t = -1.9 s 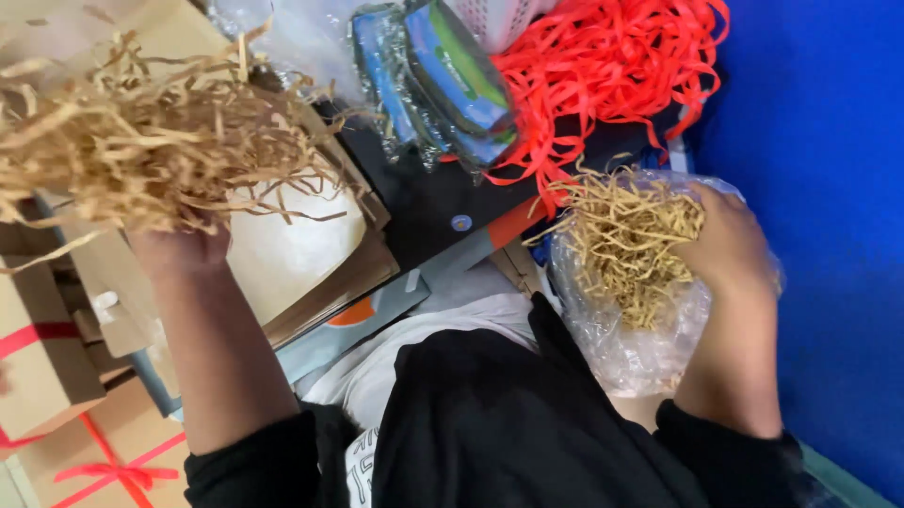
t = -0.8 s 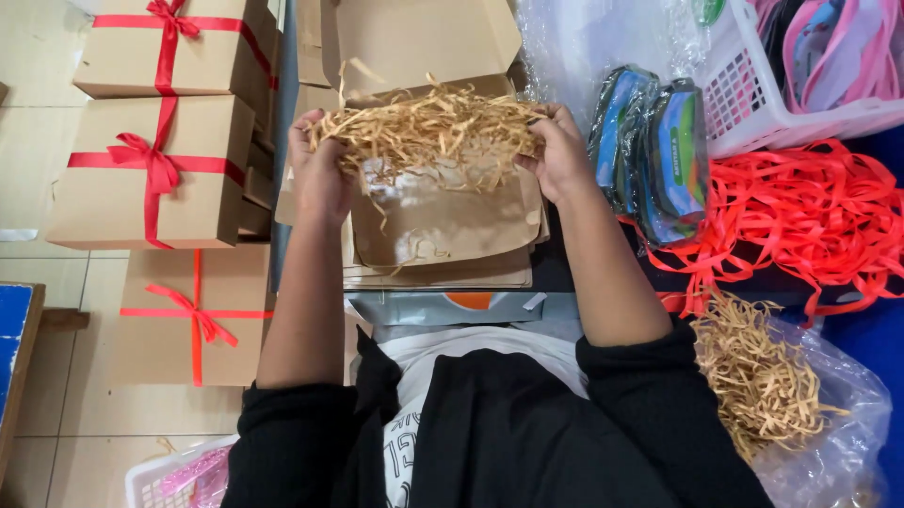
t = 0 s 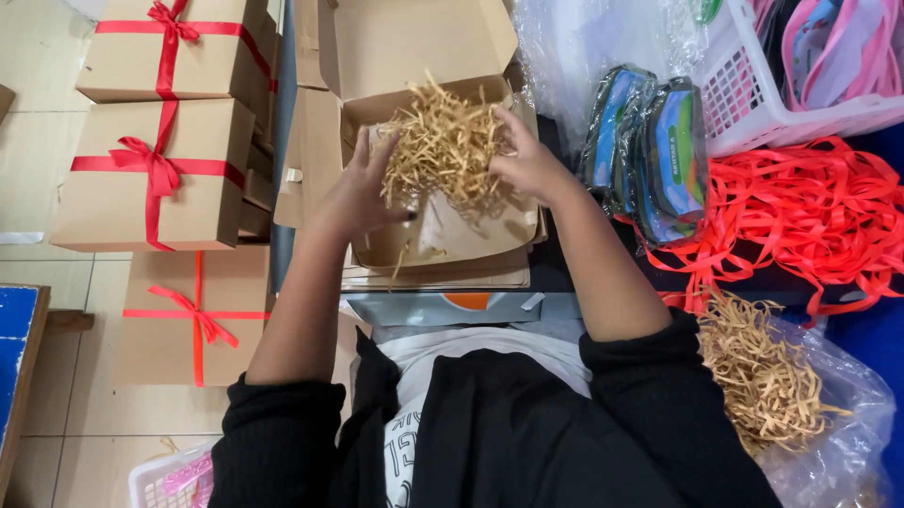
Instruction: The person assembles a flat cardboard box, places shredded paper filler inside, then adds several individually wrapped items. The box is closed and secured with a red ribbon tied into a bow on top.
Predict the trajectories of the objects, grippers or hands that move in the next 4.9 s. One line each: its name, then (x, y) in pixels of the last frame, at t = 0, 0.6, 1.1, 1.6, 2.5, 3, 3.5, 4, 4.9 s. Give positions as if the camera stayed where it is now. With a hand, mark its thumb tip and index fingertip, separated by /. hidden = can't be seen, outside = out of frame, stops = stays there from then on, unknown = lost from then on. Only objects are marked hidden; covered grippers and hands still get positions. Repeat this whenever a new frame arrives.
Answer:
bunch of tan shredded paper: (444, 145) (467, 202) (464, 202) (454, 199) (464, 166) (458, 207) (463, 210) (445, 193) (459, 208)
left hand: (416, 223)/(396, 137) (424, 225)/(429, 205) (443, 223)/(446, 217) (437, 237)/(455, 212) (458, 226)/(461, 164) (452, 209)/(435, 183) (444, 213)/(438, 212) (495, 240)/(477, 198) (425, 232)/(428, 187)
right hand: (489, 171)/(494, 105) (515, 248)/(507, 231) (498, 212)/(485, 196) (514, 222)/(494, 193) (470, 236)/(455, 195) (491, 174)/(472, 156) (494, 162)/(489, 114) (516, 221)/(497, 179) (573, 189)/(579, 152)

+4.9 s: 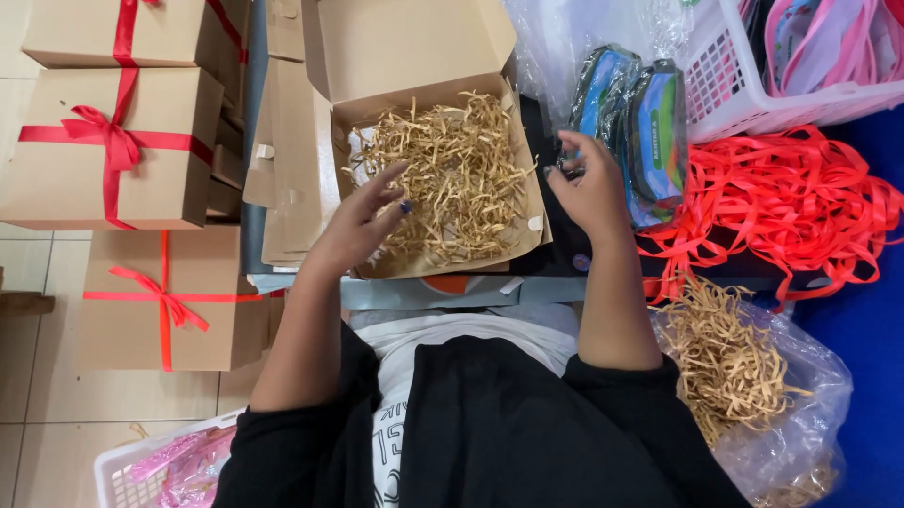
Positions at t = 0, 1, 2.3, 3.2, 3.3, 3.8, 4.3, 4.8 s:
wrapped blue and green pouch: (661, 134) (675, 107) (409, 146) (421, 147) (419, 147) (413, 125) stops
wrapped blue and green pouch: hidden (638, 158) (638, 158) (638, 158) (638, 158) (610, 173) (437, 125) (408, 178)
left hand: (402, 213)/(406, 166) (423, 227)/(434, 190) (420, 183)/(412, 137) (420, 183)/(410, 142) (419, 181)/(411, 137) (435, 198)/(446, 162) (401, 166)/(383, 132) (404, 206)/(401, 153)
right hand: (555, 173)/(561, 134) (660, 166)/(659, 152) (429, 173)/(422, 126) (472, 134)/(476, 89) (558, 121)/(565, 74) (600, 158)/(627, 158) (509, 178)/(521, 139) (457, 206)/(427, 165)

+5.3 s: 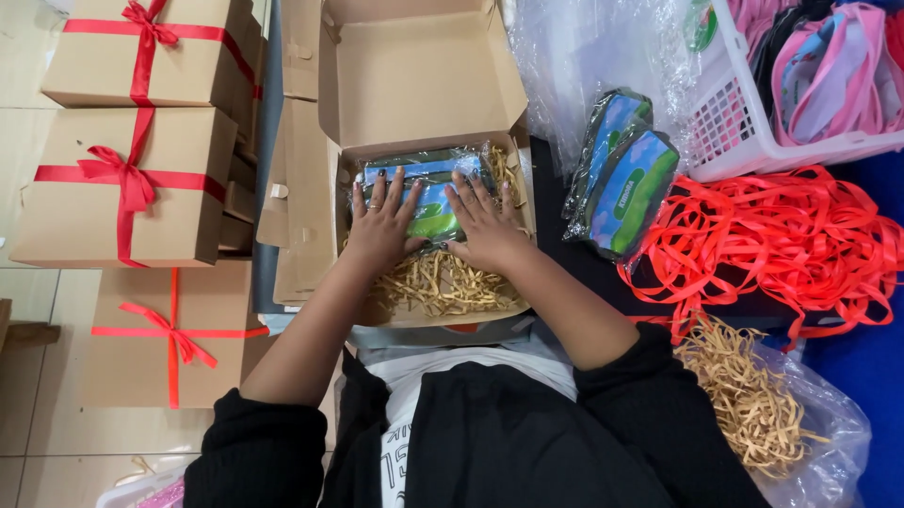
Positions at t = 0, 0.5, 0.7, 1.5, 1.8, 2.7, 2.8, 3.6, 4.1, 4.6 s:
wrapped blue and green pouch: (427, 209) (433, 214) (431, 212) (467, 227) stops
wrapped blue and green pouch: (630, 190) (630, 190) (627, 192) (579, 142) (437, 271) (443, 263) (449, 265) (455, 282) (444, 285) (444, 285)
wrapped blue and green pouch: (607, 138) (607, 138) (607, 138) (607, 138) (607, 138) (607, 138) (607, 138) (633, 162) (504, 221) (483, 219)
left hand: (425, 240)/(419, 184) (414, 230)/(365, 160) (381, 220)/(354, 171) (403, 231)/(390, 185) (383, 241)/(354, 198) (440, 295)/(428, 226) (442, 294)/(428, 225) (436, 290)/(425, 240) (443, 277)/(436, 225) (499, 227)/(497, 178)
right hand: (443, 243)/(447, 188) (513, 183)/(508, 136) (633, 173)/(653, 115) (625, 177)/(668, 132) (474, 260)/(474, 221) (448, 278)/(435, 226) (494, 232)/(499, 179) (593, 210)/(647, 149) (475, 279)/(492, 209) (447, 273)/(471, 234)

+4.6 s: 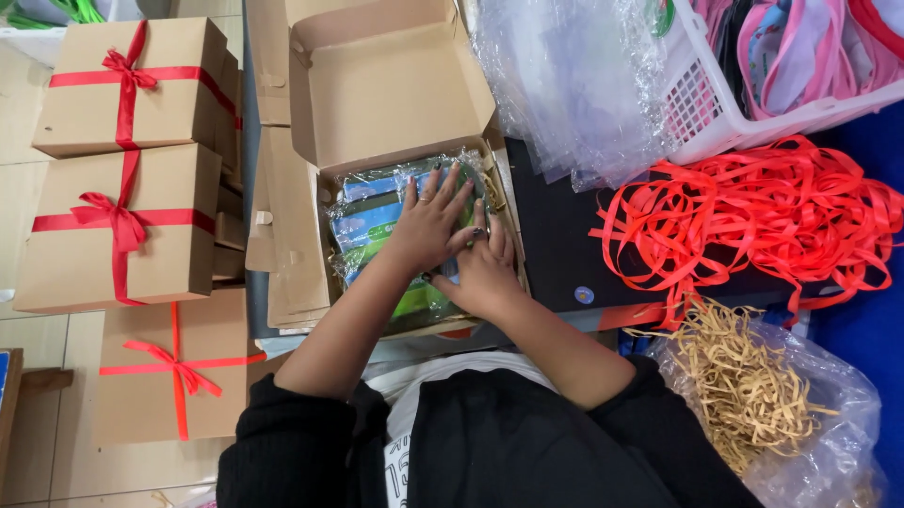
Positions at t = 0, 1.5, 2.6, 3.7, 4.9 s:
brown cardboard box with hinged lid: (405, 158) (401, 167) (418, 231) (411, 198) (417, 195)
left hand: (479, 231)/(472, 183) (307, 163)/(305, 155) (340, 254)/(321, 237) (344, 254)/(322, 237) (348, 263)/(329, 238)
right hand: (430, 282)/(451, 242) (478, 113)/(477, 103) (510, 235)/(503, 192) (526, 233)/(514, 205) (508, 251)/(530, 219)

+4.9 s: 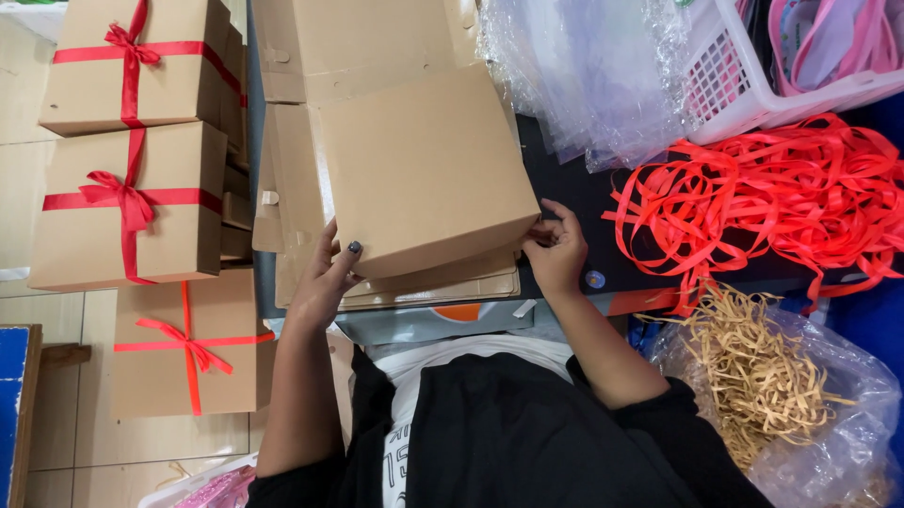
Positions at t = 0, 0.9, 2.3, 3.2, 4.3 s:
left hand: (356, 246)/(337, 220) (364, 258)/(340, 227) (406, 200)/(381, 161) stops
right hand: (520, 235)/(543, 202) (523, 223)/(527, 227) (399, 124)/(414, 81) (428, 93)/(441, 86) (505, 182)/(494, 146)

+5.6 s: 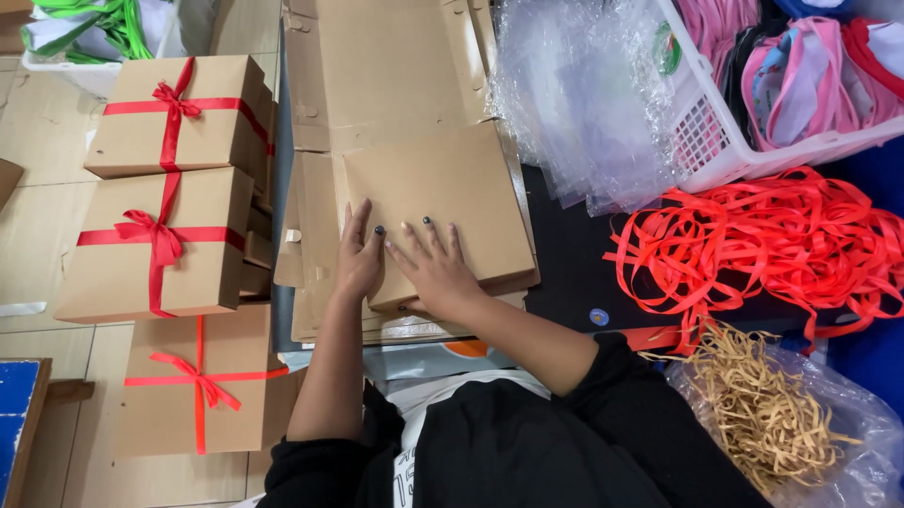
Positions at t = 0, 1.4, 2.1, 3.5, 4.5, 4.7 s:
brown cardboard box with hinged lid: (438, 214) (428, 194) (429, 206) (435, 219) (449, 218) (449, 218)
long red ribbon: (766, 247) (766, 247) (766, 247) (766, 247) (778, 240) (783, 240)
left hand: (380, 232)/(366, 200) (401, 197)/(374, 169) (399, 213)/(373, 185) (410, 232)/(382, 201) (469, 230)/(469, 192) (520, 258)/(523, 226)
right hand: (408, 307)/(391, 245) (466, 208)/(481, 160) (472, 227)/(487, 179) (489, 244)/(498, 206) (548, 241)/(534, 231) (506, 258)/(497, 249)

